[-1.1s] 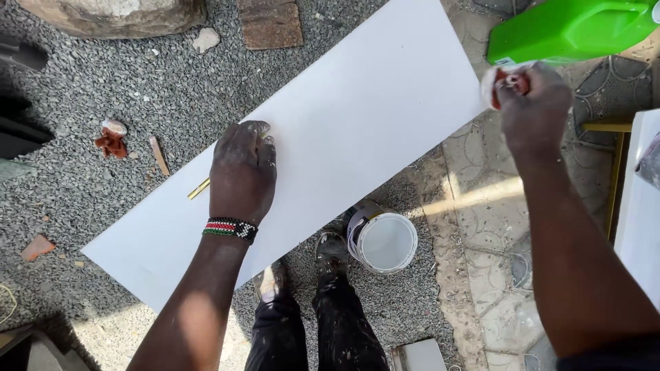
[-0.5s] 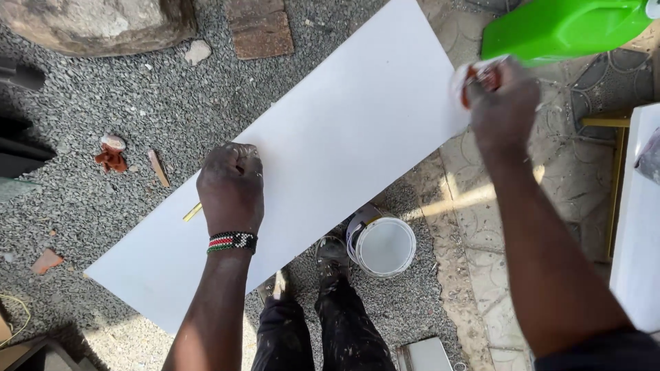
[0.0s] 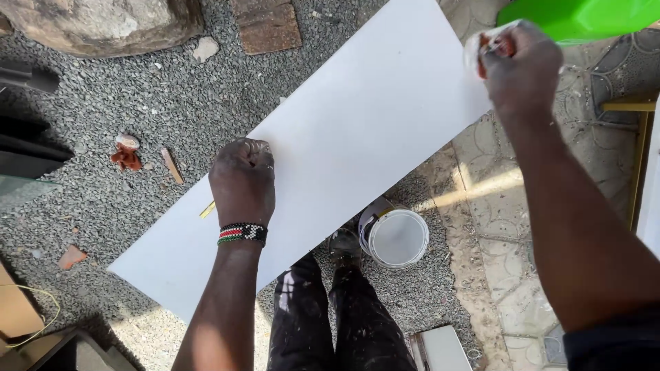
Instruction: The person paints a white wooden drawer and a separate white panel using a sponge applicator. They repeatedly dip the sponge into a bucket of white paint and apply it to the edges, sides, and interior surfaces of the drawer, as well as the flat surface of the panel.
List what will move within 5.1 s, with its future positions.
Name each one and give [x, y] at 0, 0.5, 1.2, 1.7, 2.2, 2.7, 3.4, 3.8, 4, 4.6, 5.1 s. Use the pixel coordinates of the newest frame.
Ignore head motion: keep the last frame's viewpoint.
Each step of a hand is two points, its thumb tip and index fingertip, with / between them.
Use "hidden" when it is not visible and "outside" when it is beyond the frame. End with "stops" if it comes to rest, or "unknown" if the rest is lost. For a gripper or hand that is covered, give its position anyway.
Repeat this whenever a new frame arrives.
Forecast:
red-brown sponge applicator with white paint: [491, 52] [438, 86] [391, 249] [394, 226] [391, 243] [414, 248] [473, 241] [418, 129] [383, 82] [407, 74] [417, 44]
left hand: [261, 156]/[266, 163] [263, 162]/[258, 181] [371, 281]/[374, 276] [372, 276]/[370, 268] [362, 262]/[361, 250] [366, 256]/[364, 249] [397, 259]/[397, 242] [294, 222]/[301, 246] [241, 195]/[251, 214] [228, 167]/[225, 168] [249, 183]/[253, 177]
right hand: [463, 68]/[471, 62] [425, 97]/[432, 94] [391, 245]/[402, 243] [393, 233]/[395, 226] [400, 244]/[397, 239] [422, 244]/[418, 247] [481, 246]/[468, 229] [417, 135]/[421, 134] [378, 100]/[387, 93] [395, 79]/[399, 79] [404, 54]/[407, 61]

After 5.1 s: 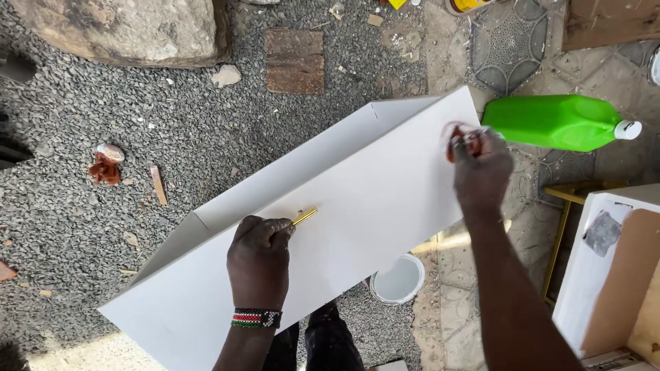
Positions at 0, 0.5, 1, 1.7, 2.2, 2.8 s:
red-brown sponge applicator with white paint: [461, 142] [462, 107] [538, 63] [400, 147] [311, 243] [365, 200]
left hand: [287, 233]/[291, 227] [288, 229]/[290, 224] [297, 220]/[294, 215] [277, 244]/[270, 239] [253, 260]/[253, 255] [222, 281]/[223, 286]
right hand: [448, 146]/[449, 153] [446, 109]/[452, 112] [526, 61]/[535, 54] [393, 156]/[394, 145] [301, 251]/[304, 242] [366, 208]/[362, 195]

